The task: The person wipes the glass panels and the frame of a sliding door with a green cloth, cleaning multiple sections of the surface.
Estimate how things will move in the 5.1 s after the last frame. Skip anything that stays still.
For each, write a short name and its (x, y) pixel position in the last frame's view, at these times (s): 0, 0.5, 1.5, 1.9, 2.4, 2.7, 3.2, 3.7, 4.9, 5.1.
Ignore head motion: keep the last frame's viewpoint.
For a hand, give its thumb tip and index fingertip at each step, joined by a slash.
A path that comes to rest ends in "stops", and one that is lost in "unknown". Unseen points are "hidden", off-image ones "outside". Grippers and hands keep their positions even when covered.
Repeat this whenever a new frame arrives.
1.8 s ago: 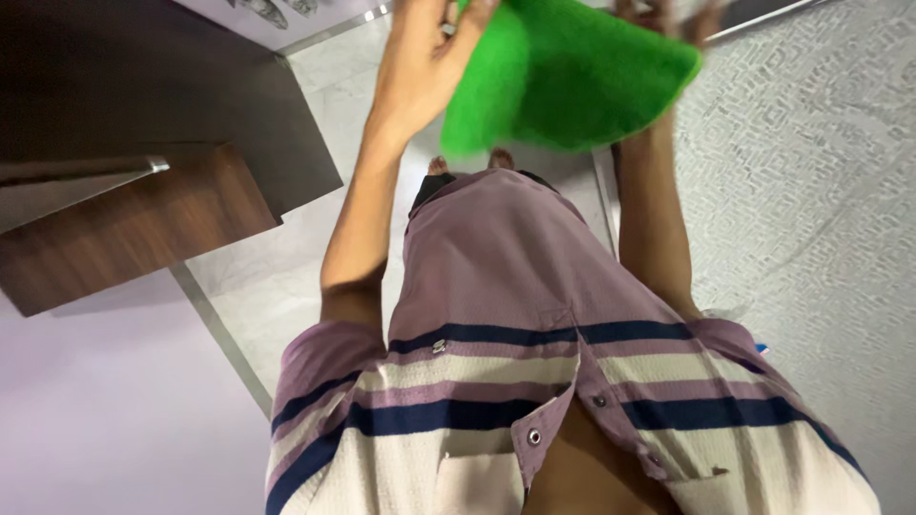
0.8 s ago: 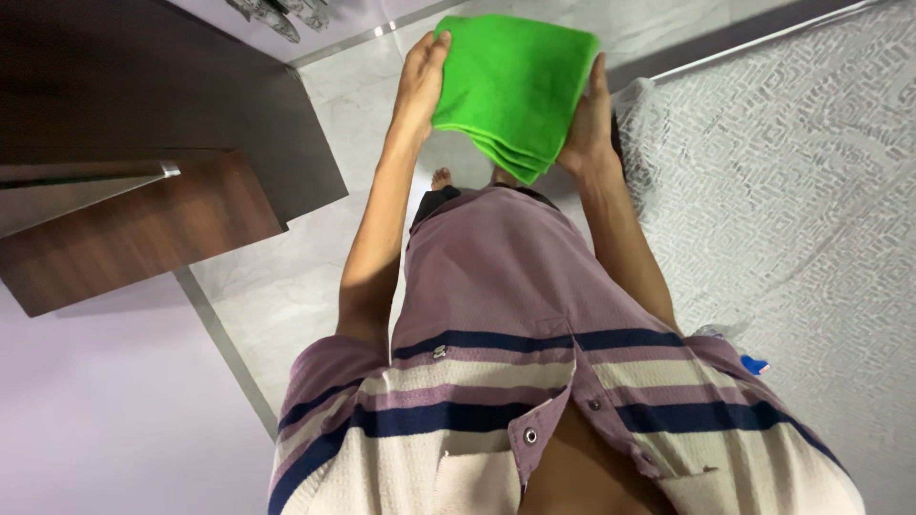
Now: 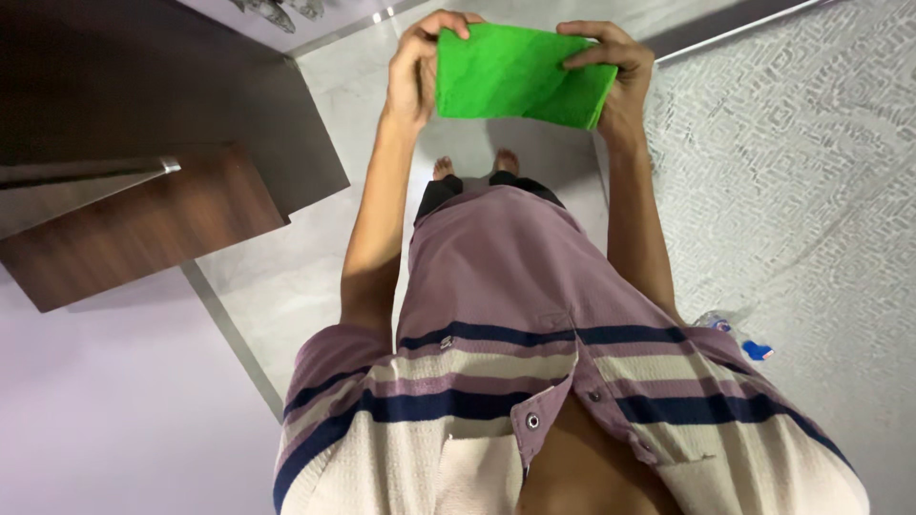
green cloth: (522, 74) (543, 81) (559, 23) (557, 20) outside (546, 39) outside outside outside outside
left hand: (442, 44)/(460, 42) (493, 79)/(498, 19) (506, 21)/(508, 1) (516, 26)/outside (532, 50)/outside (513, 38)/outside outside outside outside outside
right hand: (568, 57)/(566, 56) (595, 66)/(588, 44) (664, 22)/outside (607, 7)/outside (556, 18)/outside (530, 39)/outside outside unknown

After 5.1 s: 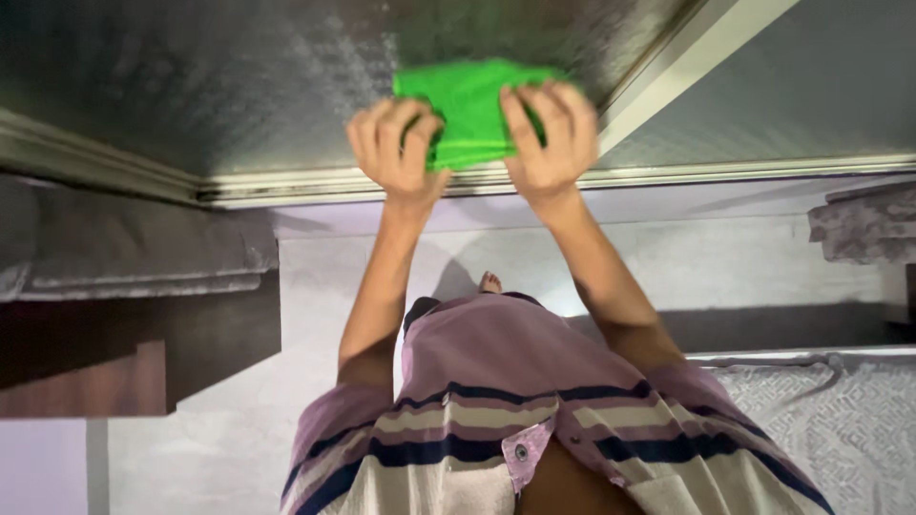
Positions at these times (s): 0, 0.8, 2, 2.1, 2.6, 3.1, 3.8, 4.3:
green cloth: (477, 110) (444, 169) (429, 208) (408, 210) (351, 225) (387, 232) (521, 233) (557, 236)
left hand: (451, 128)/(433, 120) (430, 175)/(418, 157) (404, 221)/(404, 200) (381, 220)/(382, 199) (335, 233)/(322, 217) (374, 240)/(364, 222) (513, 263)/(513, 225) (515, 258)/(525, 234)
right hand: (505, 117)/(509, 93) (462, 172)/(448, 156) (456, 224)/(446, 199) (429, 217)/(422, 200) (370, 235)/(363, 224) (410, 245)/(399, 233) (522, 251)/(533, 226) (519, 255)/(554, 225)

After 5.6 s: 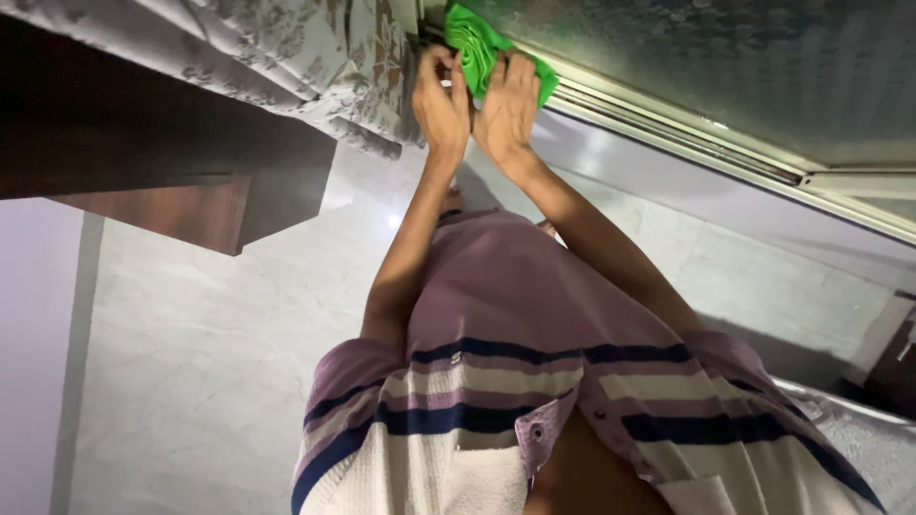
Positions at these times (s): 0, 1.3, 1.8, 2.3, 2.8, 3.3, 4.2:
green cloth: (484, 51) (517, 27) (549, 48) outside outside outside hidden
left hand: (457, 61)/(449, 49) (503, 70)/(502, 63) (576, 82)/(543, 68) (734, 0)/outside outside outside unknown
right hand: (476, 89)/(500, 55) (496, 81)/(498, 71) (520, 87)/(540, 83) outside outside outside unknown

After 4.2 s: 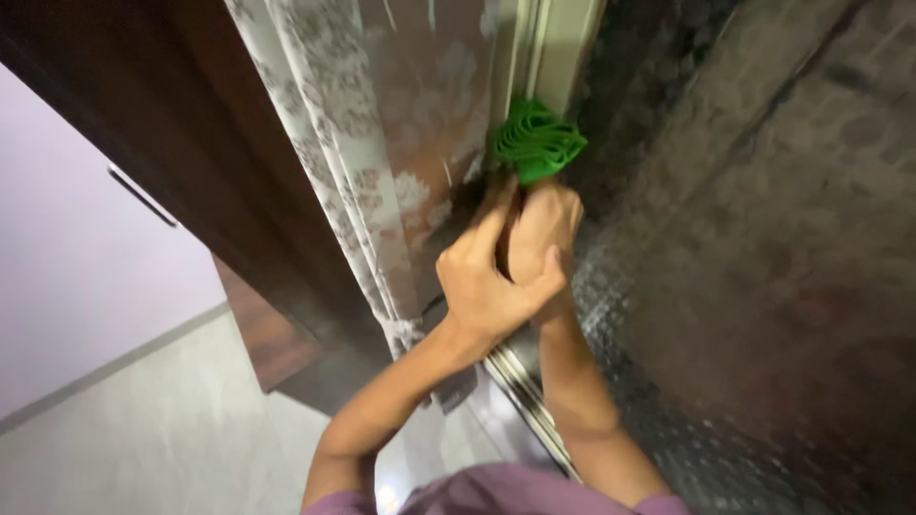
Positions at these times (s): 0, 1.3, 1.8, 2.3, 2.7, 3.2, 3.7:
green cloth: (538, 142) hidden hidden (619, 101) (636, 395) (508, 437) (478, 468)

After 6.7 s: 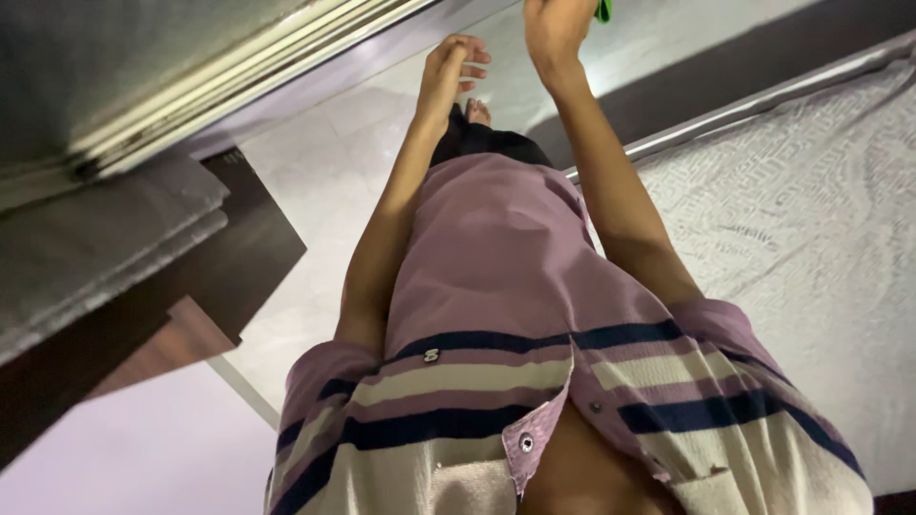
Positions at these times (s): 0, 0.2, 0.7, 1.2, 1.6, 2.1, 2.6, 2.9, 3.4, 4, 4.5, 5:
green cloth: (603, 10) (583, 21) (552, 0) (579, 13) outside (425, 15) (441, 14) outside outside outside outside outside
left hand: (462, 50)/(479, 50) (474, 25)/(488, 28) (457, 17)/(472, 21) (450, 27)/(458, 5) (440, 43)/(425, 23) (420, 50)/(426, 39) (420, 37)/(446, 24) (445, 23)/(470, 10) (472, 6)/(489, 5) (486, 8)/(506, 5) outside (456, 27)/(464, 15)
right hand: outside/(546, 2) outside/(519, 6) outside outside (441, 32)/outside (427, 24)/outside (445, 30)/outside (470, 11)/outside outside outside outside outside

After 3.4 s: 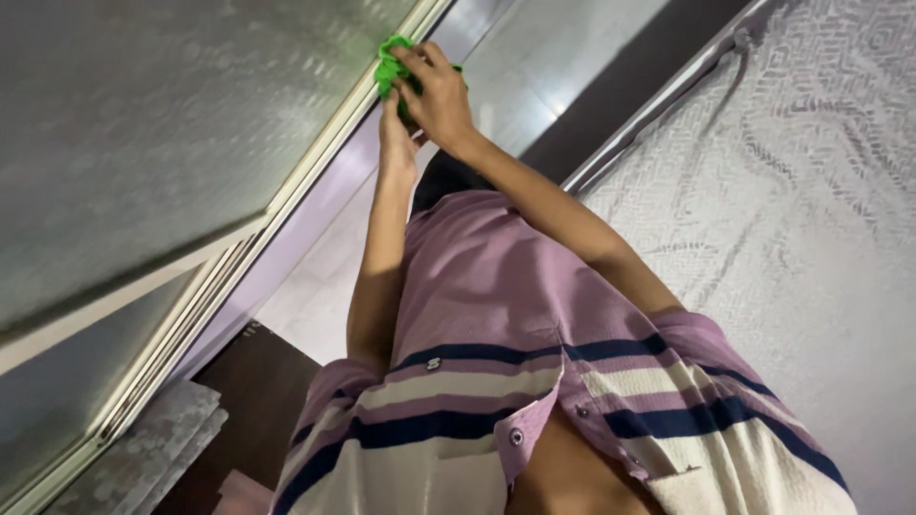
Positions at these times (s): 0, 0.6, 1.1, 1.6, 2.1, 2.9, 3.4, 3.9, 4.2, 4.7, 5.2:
green cloth: (401, 67) (425, 76) (465, 25) (412, 55) (305, 96) (290, 117) (299, 184) outside outside outside outside
left hand: (390, 89)/(411, 85) (407, 88)/(430, 82) (458, 55)/(475, 54) (365, 115)/(373, 102) (331, 128)/(267, 113) (214, 134)/(226, 112) (255, 176)/(250, 158) (260, 117)/(215, 80) (349, 85)/(346, 57) outside outside
right hand: (400, 82)/(393, 50) (432, 80)/(417, 55) (474, 25)/outside (412, 22)/outside (323, 63)/(310, 48) (306, 42)/(297, 3) (320, 194)/(313, 151) outside outside outside outside

